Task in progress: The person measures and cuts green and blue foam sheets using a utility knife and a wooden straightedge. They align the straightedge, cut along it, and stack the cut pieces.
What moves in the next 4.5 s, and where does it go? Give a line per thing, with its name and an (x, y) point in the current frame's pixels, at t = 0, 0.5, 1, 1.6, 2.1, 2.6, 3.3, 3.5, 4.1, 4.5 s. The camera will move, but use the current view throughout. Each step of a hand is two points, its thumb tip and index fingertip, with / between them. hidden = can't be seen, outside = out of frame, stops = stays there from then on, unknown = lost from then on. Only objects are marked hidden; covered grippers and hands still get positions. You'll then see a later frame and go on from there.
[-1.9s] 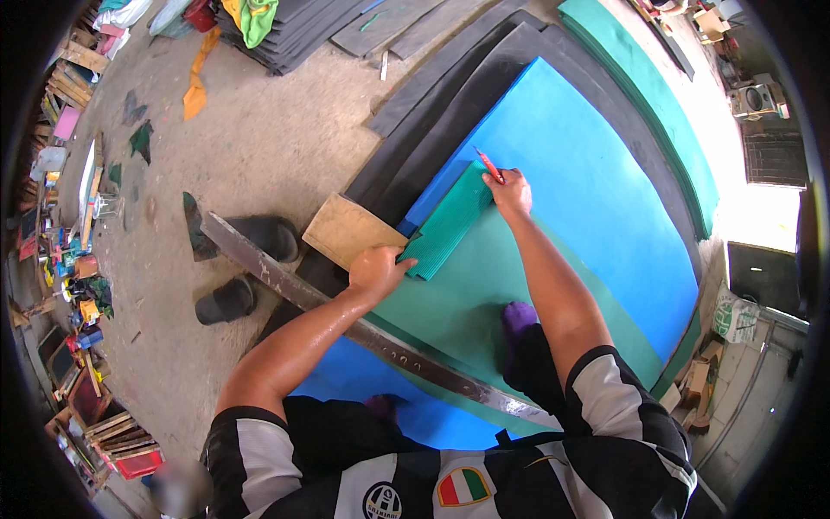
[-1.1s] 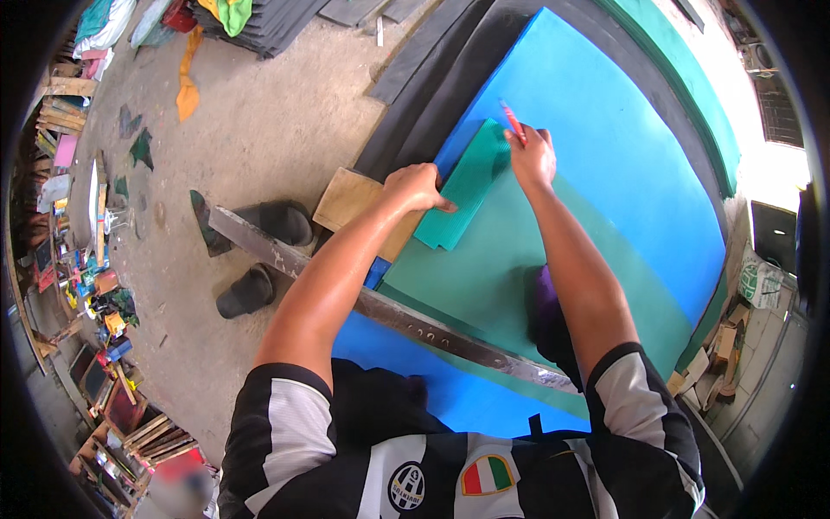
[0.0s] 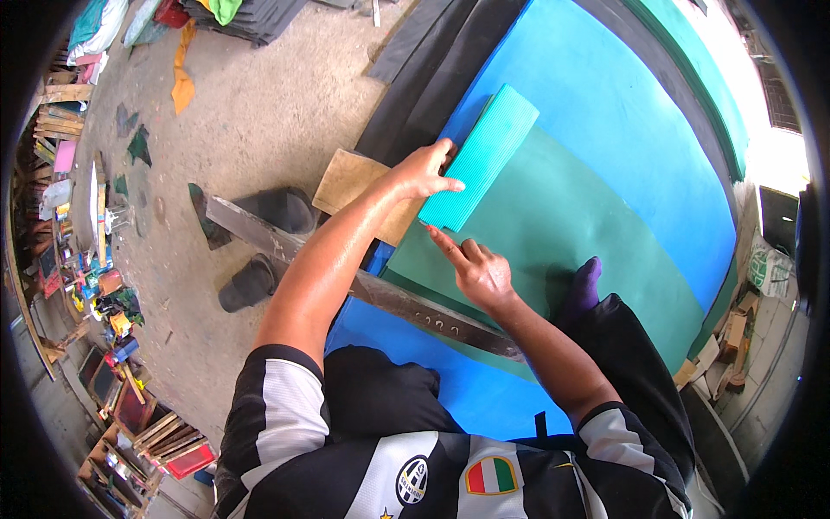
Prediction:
small turquoise foam template: (481, 158) (480, 158) (477, 159) (517, 136) (586, 90) stops
red utility knife: (432, 231) (429, 230) (474, 243) (551, 145) (548, 202) (539, 223) (560, 355) (572, 353) (605, 331) (606, 333)
long dark straightedge: (389, 298) (389, 298) (389, 298) (389, 298) (389, 298) (389, 298) (583, 401) (592, 402) (626, 393) (631, 380)
left hand: (462, 186)/(451, 151) (463, 189)/(454, 155) (458, 187)/(449, 145) (455, 183)/(449, 155) (466, 252)/(486, 223) (478, 252)/(494, 222) (490, 331)/(506, 314) (493, 332)/(510, 316) (526, 299)/(542, 275) (529, 301)/(542, 276)
right hand: (462, 262)/(435, 229) (456, 263)/(431, 226) (480, 252)/(482, 224) (525, 139)/(525, 147) (538, 209)/(543, 214) (533, 236)/(538, 234) (559, 364)/(574, 344) (573, 360)/(587, 345) (603, 339)/(619, 323) (605, 339)/(620, 324)

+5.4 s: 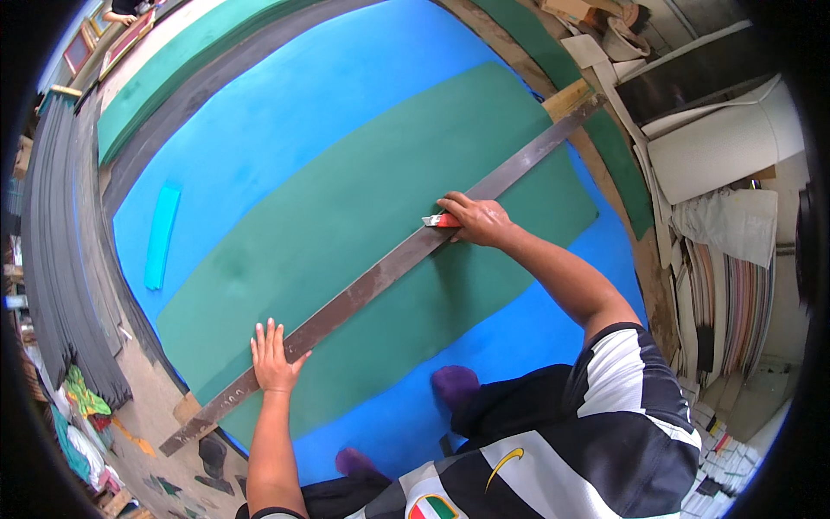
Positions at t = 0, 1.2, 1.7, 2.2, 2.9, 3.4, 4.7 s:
red utility knife: (444, 221) (455, 220) (459, 220) (460, 204) (477, 216) (475, 206) (342, 279)
long dark straightedge: (393, 265) (399, 272) (399, 274) (384, 281) (407, 292) (404, 291) (304, 363)
right hand: (455, 240)/(441, 201) (464, 231)/(455, 204) (467, 232)/(459, 205) (455, 221)/(463, 191) (463, 235)/(494, 196) (461, 227)/(492, 192) (352, 279)/(333, 259)

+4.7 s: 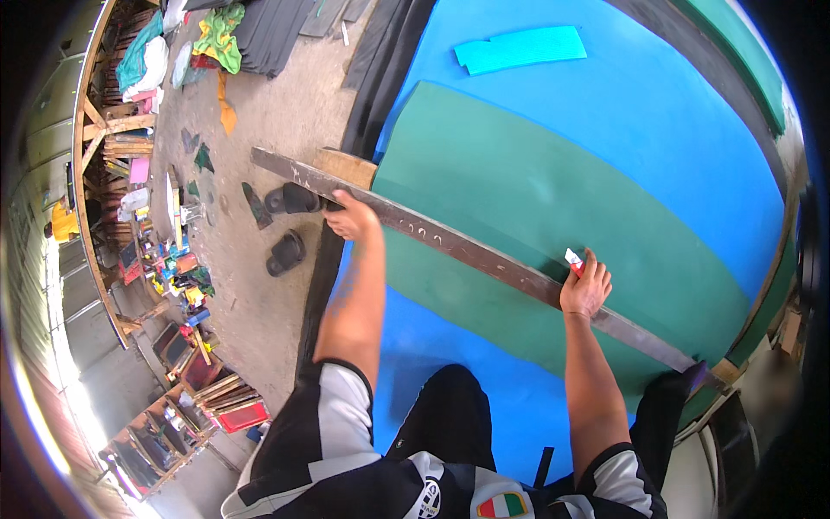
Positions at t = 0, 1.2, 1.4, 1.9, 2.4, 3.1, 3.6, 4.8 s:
red utility knife: (575, 263) (388, 198) (386, 198) (410, 210) (486, 250) (589, 305) (639, 337) (637, 328)
long dark straightedge: (477, 256) (472, 245) (471, 244) (424, 229) (465, 255) (497, 287) (512, 301) (601, 321)
left hand: (335, 191)/(324, 208) (338, 189)/(341, 203) (336, 190)/(339, 203) (334, 191)/(336, 205) (324, 189)/(329, 203) (310, 189)/(318, 199) (303, 184)/(307, 195) (585, 273)/(584, 243)
right hand: (577, 272)/(589, 249) (415, 216)/(410, 201) (410, 214)/(412, 206) (433, 229)/(436, 222) (511, 274)/(511, 263) (607, 329)/(607, 316) (652, 354)/(652, 344) (642, 346)/(641, 338)

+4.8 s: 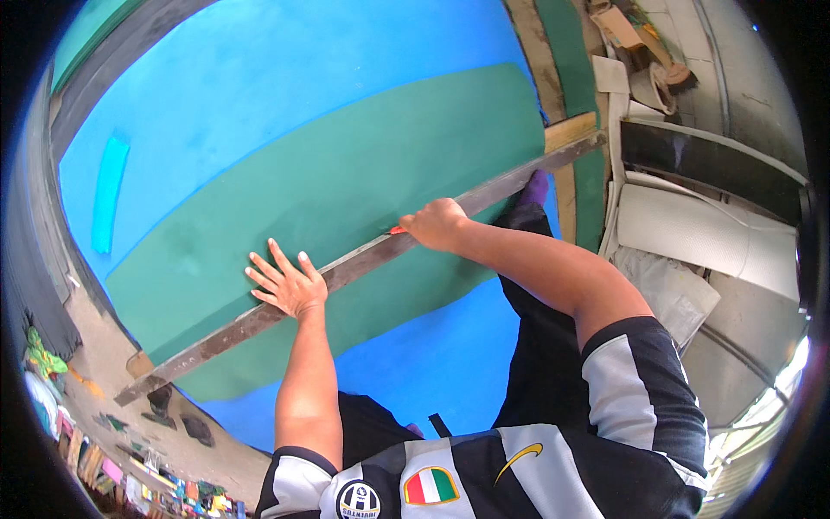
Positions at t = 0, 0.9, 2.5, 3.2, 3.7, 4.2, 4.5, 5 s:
red utility knife: (397, 230) (461, 206) (445, 215) (390, 299) stops
long dark straightedge: (363, 259) (400, 254) (358, 259) (320, 288) (312, 313) stops
large green foam sheet: (344, 201) (344, 201) (344, 201) (344, 201) (302, 175) (304, 171) (308, 181) (299, 218)
left hand: (301, 251)/(270, 238) (285, 272)/(256, 258) (295, 257)/(263, 243) (294, 312)/(281, 288) (262, 289)/(243, 271) (242, 291)/(234, 265) (227, 309)/(227, 283) (187, 381)/(184, 360)
right hand: (426, 232)/(420, 225) (485, 212)/(476, 206) (464, 216)/(466, 210) (383, 266)/(378, 242) (341, 250)/(336, 232) (337, 237)/(323, 219) (375, 226)/(358, 209) (457, 273)/(456, 258)

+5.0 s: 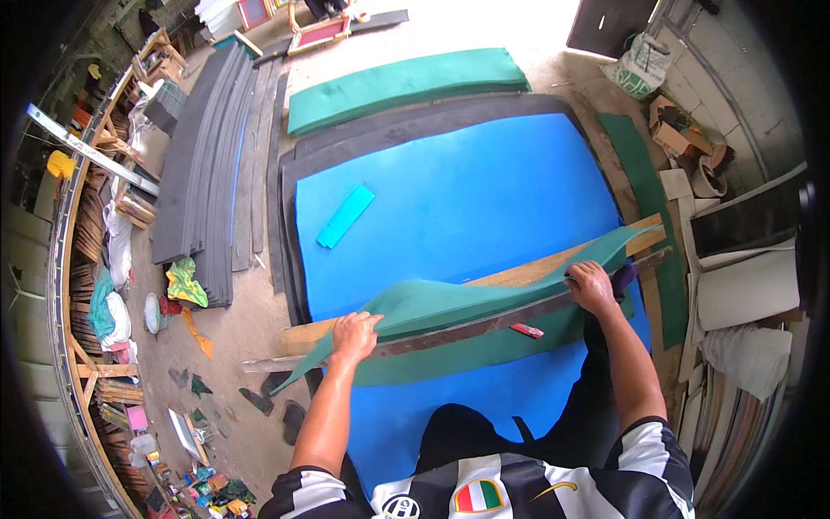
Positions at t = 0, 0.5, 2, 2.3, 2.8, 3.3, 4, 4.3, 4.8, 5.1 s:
large green foam sheet: (460, 298) (506, 314) (487, 98) (443, 16) (400, 18) outside (408, 95) (413, 93) (401, 95) (403, 93)
left hand: (373, 331)/(382, 315) (385, 336)/(387, 324) (274, 186)/(287, 162) (257, 105)/(274, 82) (280, 48)/(292, 35) (301, 19)/(315, 12) (341, 132)/(347, 117) (341, 135)/(349, 118) stops
right hand: (569, 281)/(568, 274) (604, 309)/(603, 295) (655, 56)/(627, 43) outside outside outside (480, 98)/(467, 87) (479, 96)/(467, 85) (486, 99)/(472, 88) (486, 99)/(473, 89)

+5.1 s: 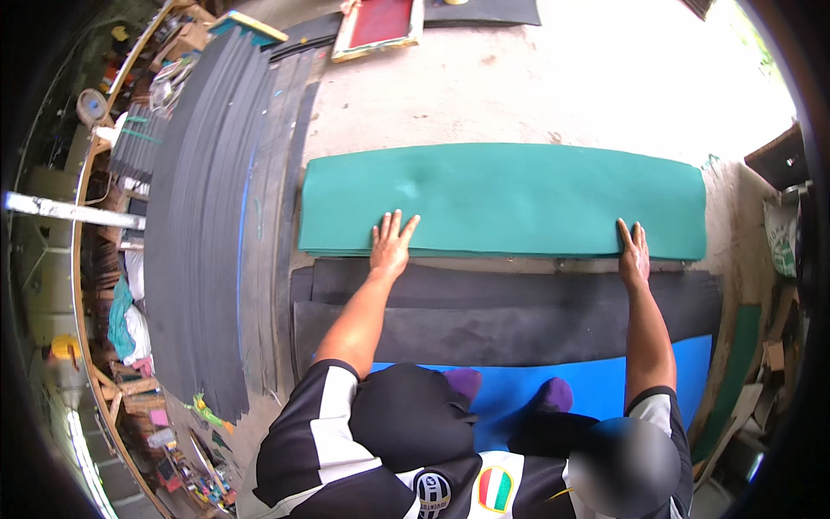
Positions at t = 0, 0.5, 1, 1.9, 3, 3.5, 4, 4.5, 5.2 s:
long dark straightedge: (623, 512) (623, 512) (623, 512) (623, 512) (579, 514) outside outside stops
large green foam sheet: (508, 200) (514, 201) (520, 201) (588, 195) (588, 195) hidden hidden hidden hidden
left hand: (393, 242)/(414, 214) (393, 245)/(413, 219) (423, 257)/(414, 216) (644, 290)/(655, 262) (570, 494)/(581, 478) (552, 502)/(553, 490) (563, 497)/(565, 490) (568, 508)/(569, 503) (609, 492)/(620, 481)

